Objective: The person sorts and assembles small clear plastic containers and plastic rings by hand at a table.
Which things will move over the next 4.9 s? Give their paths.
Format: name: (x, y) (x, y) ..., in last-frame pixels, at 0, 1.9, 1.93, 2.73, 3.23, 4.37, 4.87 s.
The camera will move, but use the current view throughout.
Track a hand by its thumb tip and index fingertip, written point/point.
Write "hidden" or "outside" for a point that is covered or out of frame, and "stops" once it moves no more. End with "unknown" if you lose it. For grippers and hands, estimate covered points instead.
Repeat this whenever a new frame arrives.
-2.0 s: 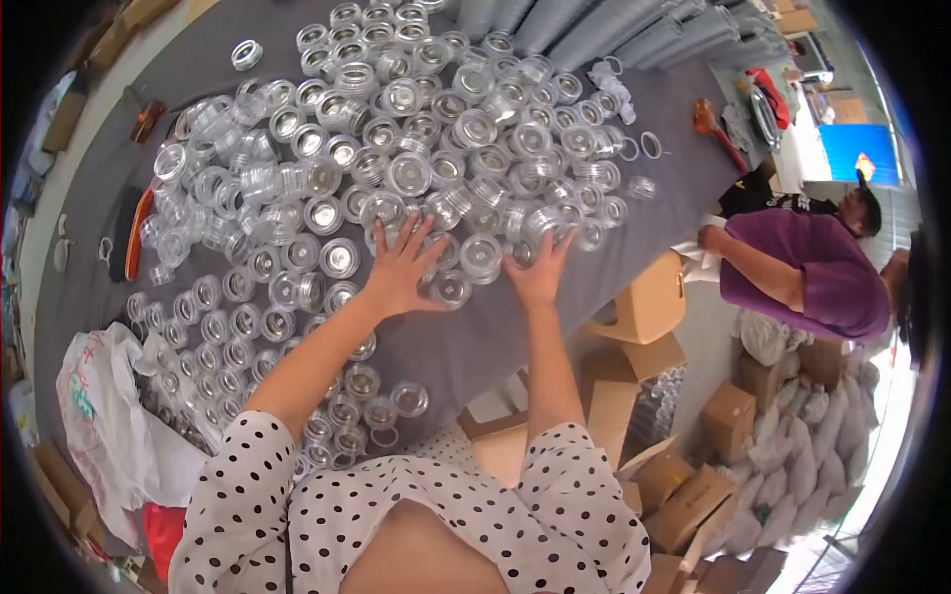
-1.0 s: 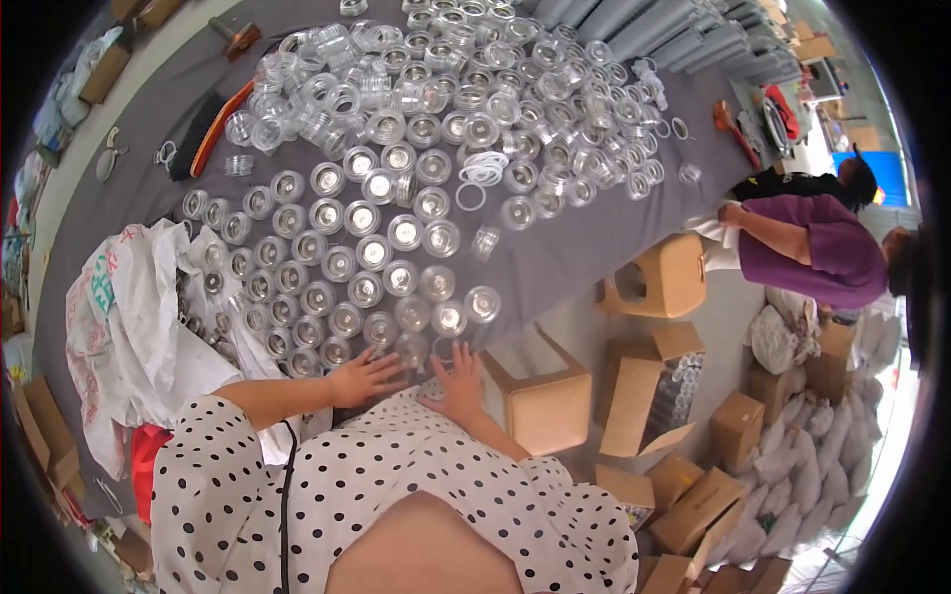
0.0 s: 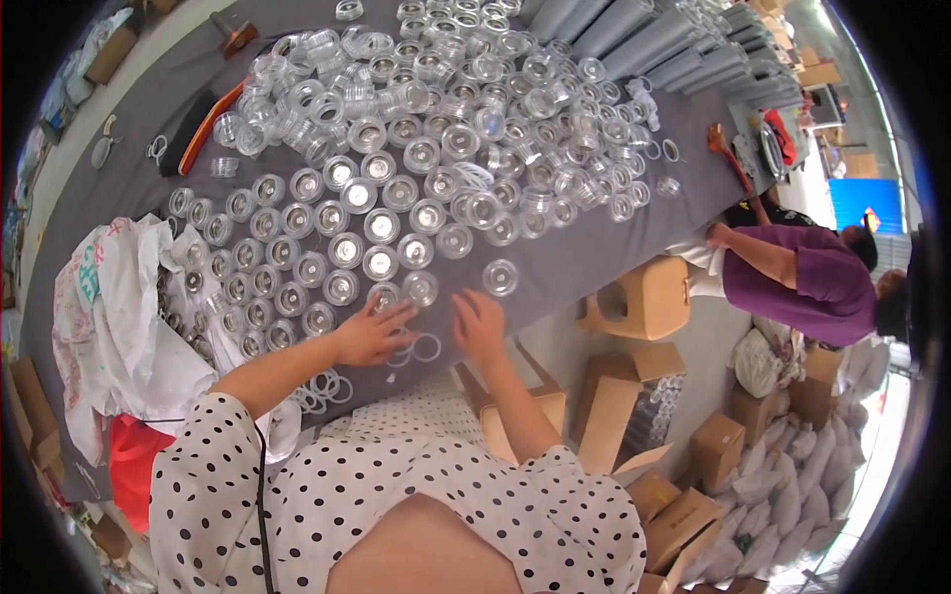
clear plastic ring-shaped container: hidden hidden hidden hidden (272, 227) (263, 195) (294, 188)
left hand: (384, 358)/(415, 334) (320, 243)/(296, 188) (323, 239)/(300, 185) (339, 223)/(330, 188) (315, 244)/(317, 215) (287, 195)/(261, 211) (296, 180)/(277, 180)
right hand: (458, 321)/(456, 297) (402, 359)/(422, 329) (401, 360)/(423, 327) (465, 309)/(491, 288) (507, 280)/(530, 274) stops

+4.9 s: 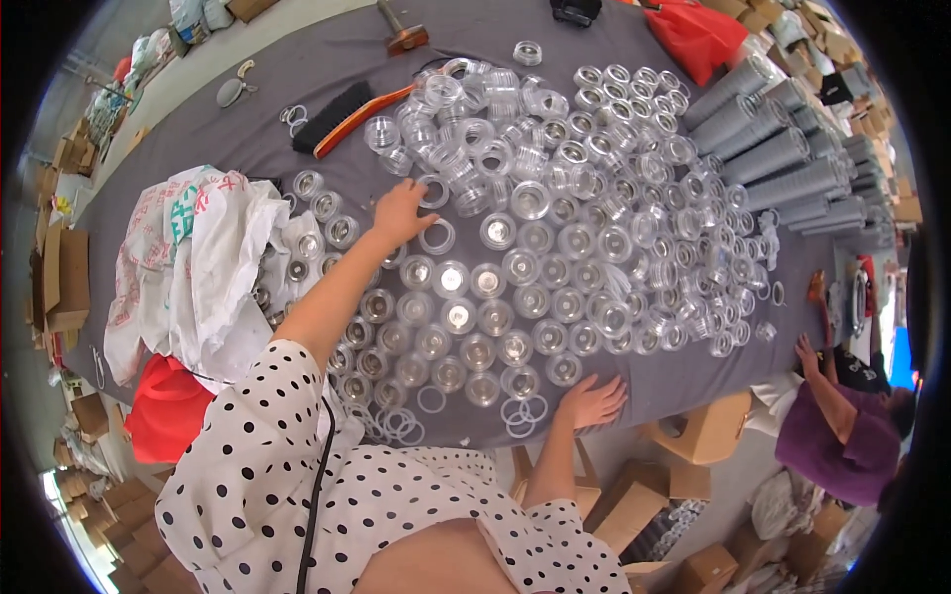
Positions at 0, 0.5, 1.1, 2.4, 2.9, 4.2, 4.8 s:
clear plastic ring-shaped container: (431, 190) (416, 213) stops
clear plastic ring-shaped container: (375, 169) (375, 169) (397, 162) (385, 204) stops
clear plastic ring-shaped container: (380, 134) (380, 134) (380, 134) (380, 134) (385, 150) (408, 187) (405, 186)
left hand: (438, 215)/(417, 205) (412, 231)/(418, 217) (401, 172)/(381, 150) (368, 178)/(350, 162) (389, 168)/(383, 154) (404, 207)/(400, 193) (363, 164)/(360, 166)

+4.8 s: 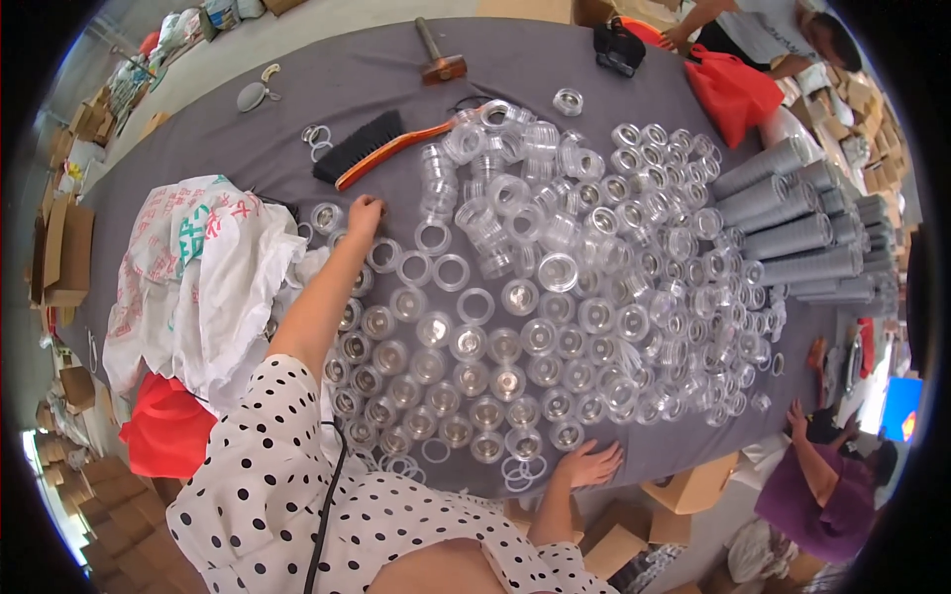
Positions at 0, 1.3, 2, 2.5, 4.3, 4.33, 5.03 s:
clear plastic ring-shaped container: hidden (424, 160) (426, 156) (438, 184) (438, 201) stops
left hand: (392, 201)/(388, 201) (403, 203)/(381, 181) (432, 172)/(415, 133) (443, 206)/(426, 163) (394, 197)/(390, 174) (393, 204)/(390, 179) (319, 304)/(315, 303)

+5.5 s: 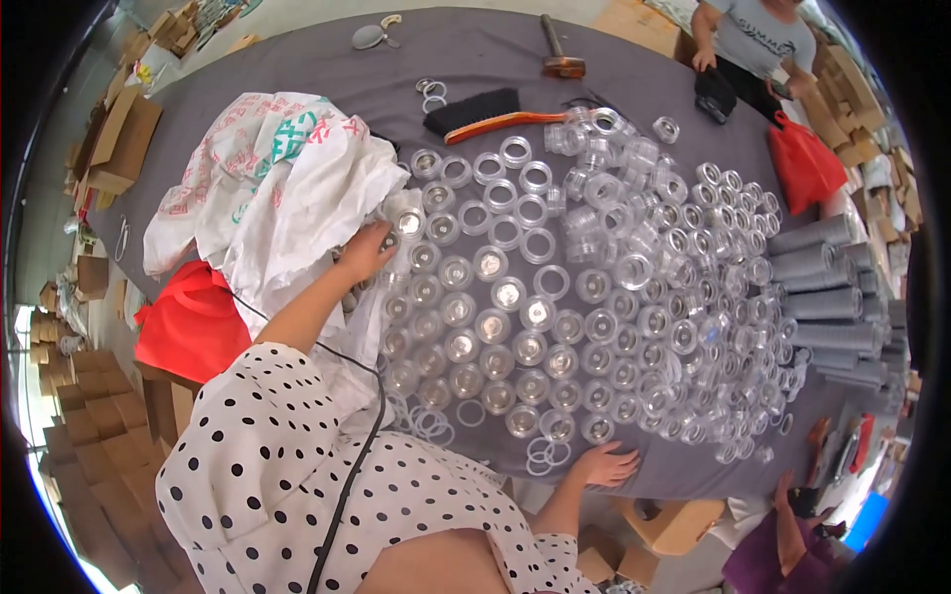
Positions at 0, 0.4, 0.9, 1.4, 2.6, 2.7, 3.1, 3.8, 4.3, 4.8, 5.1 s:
left hand: (391, 250)/(390, 228) (377, 260)/(375, 248) (392, 261)/(380, 249) (424, 212)/(419, 211) (446, 186)/(451, 170) (436, 187)/(436, 171) (387, 259)/(379, 238) (481, 174)/(479, 163) (473, 180)/(479, 174) (468, 178)/(472, 171) (361, 276)/(357, 270)

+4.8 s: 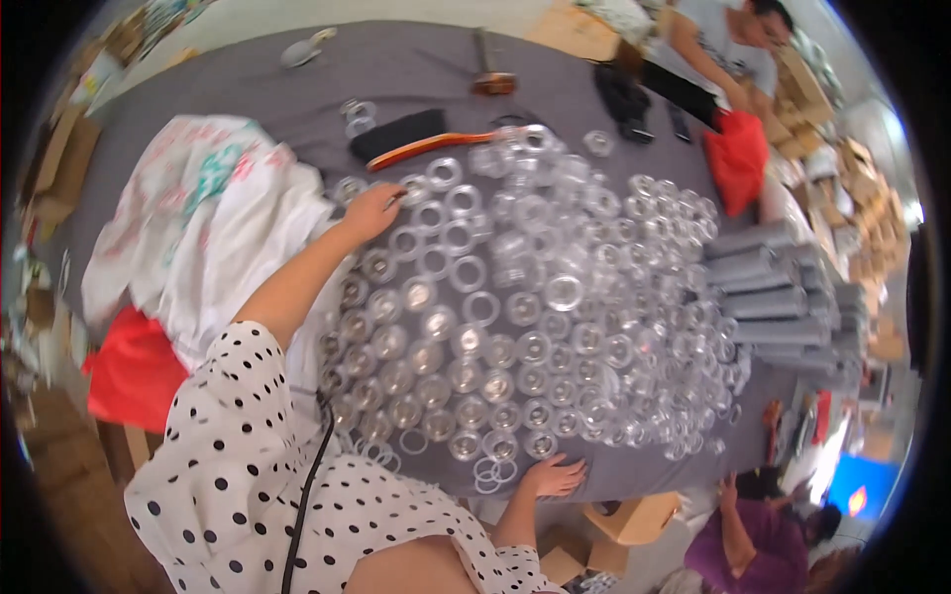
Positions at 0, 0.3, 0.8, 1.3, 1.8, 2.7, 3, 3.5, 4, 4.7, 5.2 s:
left hand: (399, 206)/(403, 197) (298, 310)/(294, 302) (328, 284)/(328, 273) (396, 253)/(401, 246) (395, 260)/(403, 249) (319, 258)/(319, 254) (285, 279)/(275, 266) (322, 299)/(315, 295) (424, 269)/(426, 263) (435, 281)/(433, 264) (325, 295)/(314, 292)

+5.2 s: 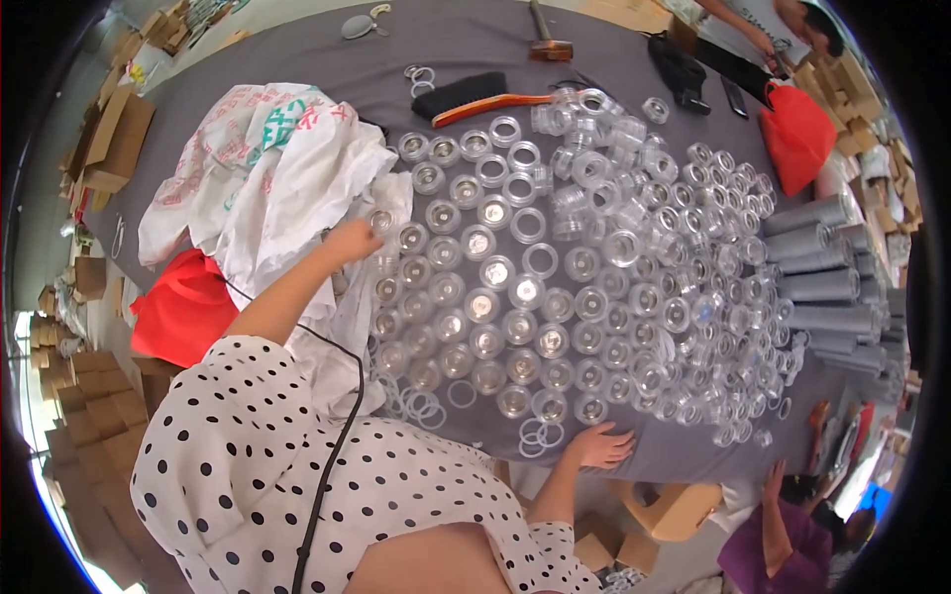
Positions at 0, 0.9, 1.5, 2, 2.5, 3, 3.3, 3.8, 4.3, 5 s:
left hand: (382, 246)/(371, 244) (357, 287)/(353, 278) (480, 164)/(471, 156) (478, 188)/(483, 182) (470, 174)/(469, 170) (346, 203)/(344, 177) (345, 205)/(343, 179) (367, 224)/(362, 196) (516, 165)/(522, 139) (506, 176)/(510, 173)

